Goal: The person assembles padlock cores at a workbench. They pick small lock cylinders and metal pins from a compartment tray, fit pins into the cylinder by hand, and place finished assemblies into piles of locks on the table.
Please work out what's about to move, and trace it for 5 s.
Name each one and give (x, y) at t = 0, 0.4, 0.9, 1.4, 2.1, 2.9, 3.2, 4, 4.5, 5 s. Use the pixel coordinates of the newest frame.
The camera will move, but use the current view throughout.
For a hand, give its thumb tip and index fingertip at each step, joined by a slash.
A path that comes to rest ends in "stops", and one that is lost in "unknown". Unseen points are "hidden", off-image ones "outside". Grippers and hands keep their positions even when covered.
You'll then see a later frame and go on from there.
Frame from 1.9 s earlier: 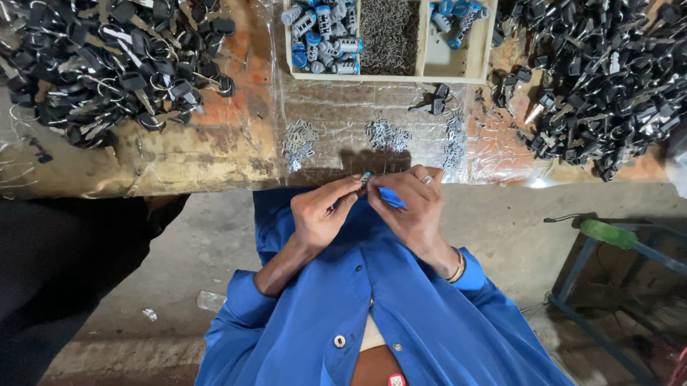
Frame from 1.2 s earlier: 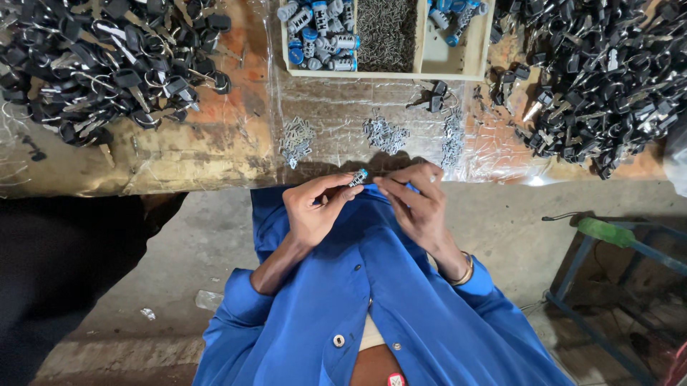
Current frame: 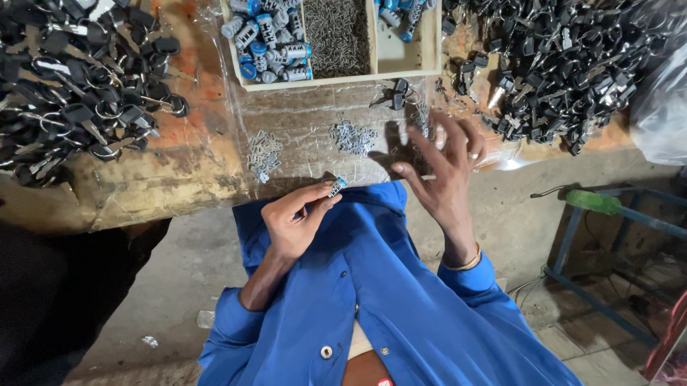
blue-capped lock cylinder: (337, 188) (336, 187) (334, 186) (337, 183) (337, 187) (338, 184) (333, 189) (321, 185) (324, 182) (255, 200)
left hand: (334, 197)/(325, 188) (333, 197)/(324, 186) (333, 198)/(324, 186) (332, 194)/(325, 184) (328, 196)/(325, 186) (331, 197)/(328, 187) (326, 199)/(322, 191) (312, 197)/(309, 185) (316, 197)/(312, 187) (254, 209)/(243, 204)
right hand: (392, 167)/(408, 132) (386, 176)/(404, 144) (390, 188)/(391, 181) (349, 191)/(355, 182) (382, 187)/(390, 162) (346, 197)/(350, 188) (349, 185)/(350, 168) (345, 193)/(348, 185) (329, 196)/(335, 187) (283, 210)/(268, 188)

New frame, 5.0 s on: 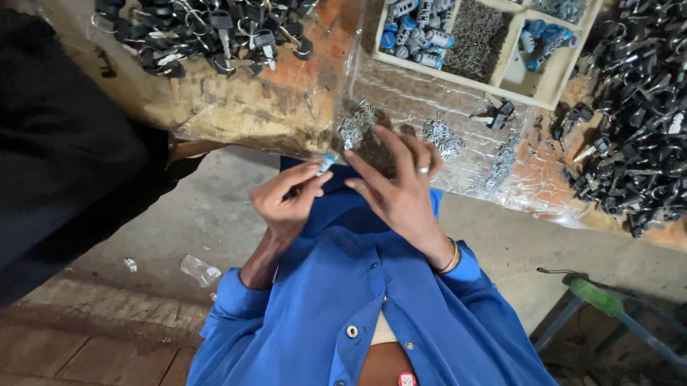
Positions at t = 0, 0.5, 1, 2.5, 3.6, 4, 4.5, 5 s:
blue-capped lock cylinder: (325, 165) (345, 168) (361, 167) (396, 178) hidden hidden hidden hidden
black-headed key set: (497, 115) (497, 115) (497, 115) (443, 178) hidden hidden hidden hidden
black-headed key set: hidden hidden hidden hidden hidden (591, 163) (599, 173) (625, 190)
left hand: (320, 174)/(314, 164) (340, 179)/(334, 169) (356, 180)/(350, 166) (397, 186)/(393, 171) (404, 215)/(403, 195) (431, 178)/(435, 161) (523, 62)/(517, 56) (519, 82)/(512, 69)
right hand: (351, 185)/(350, 157) (378, 176)/(377, 168) (378, 181)/(379, 172) (435, 185)/(446, 162) (596, 146)/(631, 125) (578, 157)/(598, 153) (583, 157)/(608, 155) (626, 164)/(623, 168)

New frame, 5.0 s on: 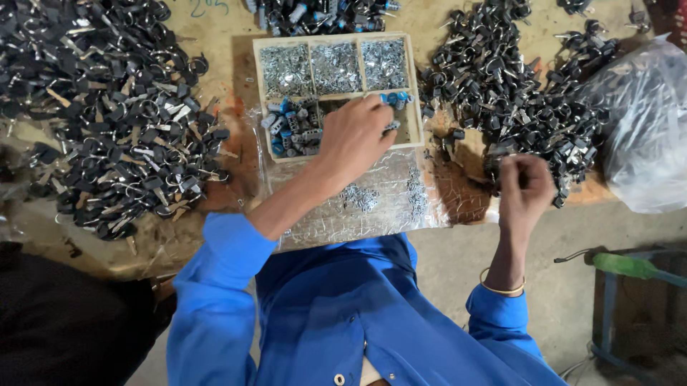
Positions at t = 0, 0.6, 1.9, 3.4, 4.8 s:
blue-capped lock cylinder: (391, 127) (334, 136) (336, 123) (343, 130) (343, 137)
black-headed key set: (520, 176) (425, 179) (379, 163) stops
left hand: (393, 133)/(383, 127) (349, 142)/(341, 128) (337, 132)/(337, 116) (339, 141)/(337, 125) (343, 144)/(338, 131)
right hand: (507, 157)/(508, 160) (409, 165)/(426, 175) (370, 143)/(368, 128) (354, 137)/(356, 124) (350, 135)/(347, 129)

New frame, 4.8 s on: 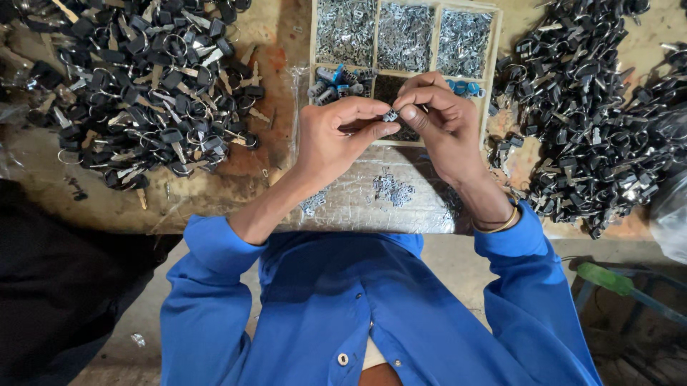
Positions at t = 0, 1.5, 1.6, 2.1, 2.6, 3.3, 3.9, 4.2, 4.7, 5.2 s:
right hand: (399, 115)/(397, 107) (410, 108)/(408, 101) (410, 108)/(408, 101) (405, 108)/(405, 99) (405, 110)/(404, 103) (402, 117)/(401, 106) (407, 121)/(397, 106) stops

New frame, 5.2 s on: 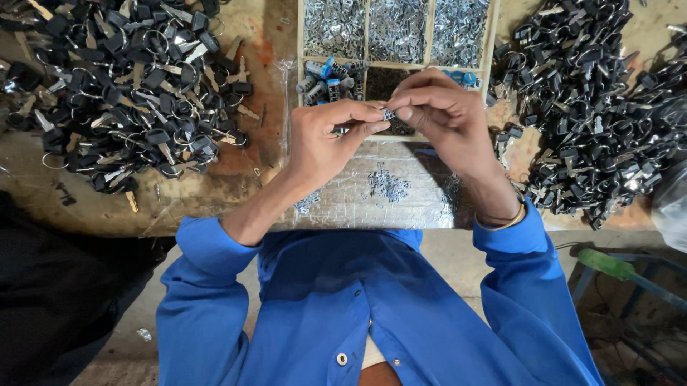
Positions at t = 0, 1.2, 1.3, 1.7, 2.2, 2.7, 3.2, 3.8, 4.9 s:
blue-capped lock cylinder: (389, 114) (391, 111) (386, 122) (299, 181) (327, 225) (341, 221) (342, 221) (347, 225) (345, 220)
left hand: (380, 121)/(379, 112) (380, 122)/(375, 111) (373, 134)/(367, 123) (297, 193)/(285, 183) (325, 238)/(319, 222) (336, 232)/(331, 221) stops
right hand: (401, 116)/(395, 105) (437, 171)/(440, 159) (417, 184)/(419, 174) (325, 216)/(323, 185) (361, 237)/(353, 222) (350, 229)/(351, 214) (350, 227)/(357, 212) (360, 238)/(360, 231) (368, 247)/(367, 244)

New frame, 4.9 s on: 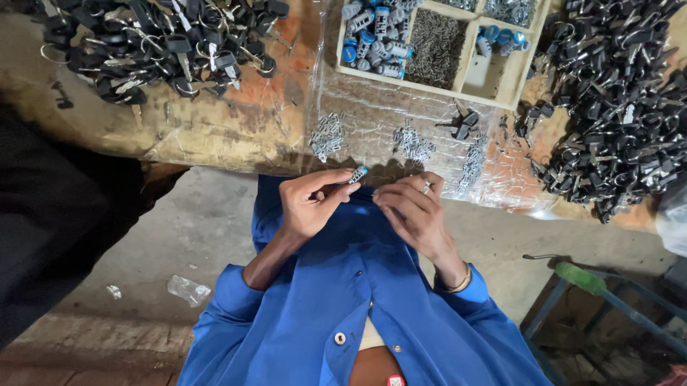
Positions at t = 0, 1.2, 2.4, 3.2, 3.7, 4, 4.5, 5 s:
blue-capped lock cylinder: (357, 175) (350, 174) (357, 178) (364, 181) (369, 189) stops
left hand: (348, 189)/(347, 175) (343, 188)/(340, 174) (349, 190)/(346, 177) (352, 193)/(355, 182) stops
right hand: (378, 205)/(379, 200) (367, 199)/(369, 192) (383, 195)/(380, 189) (367, 195)/(371, 190) (443, 172)/(480, 142) (443, 169)/(471, 139) (428, 198)/(460, 168) (416, 208)/(447, 182)

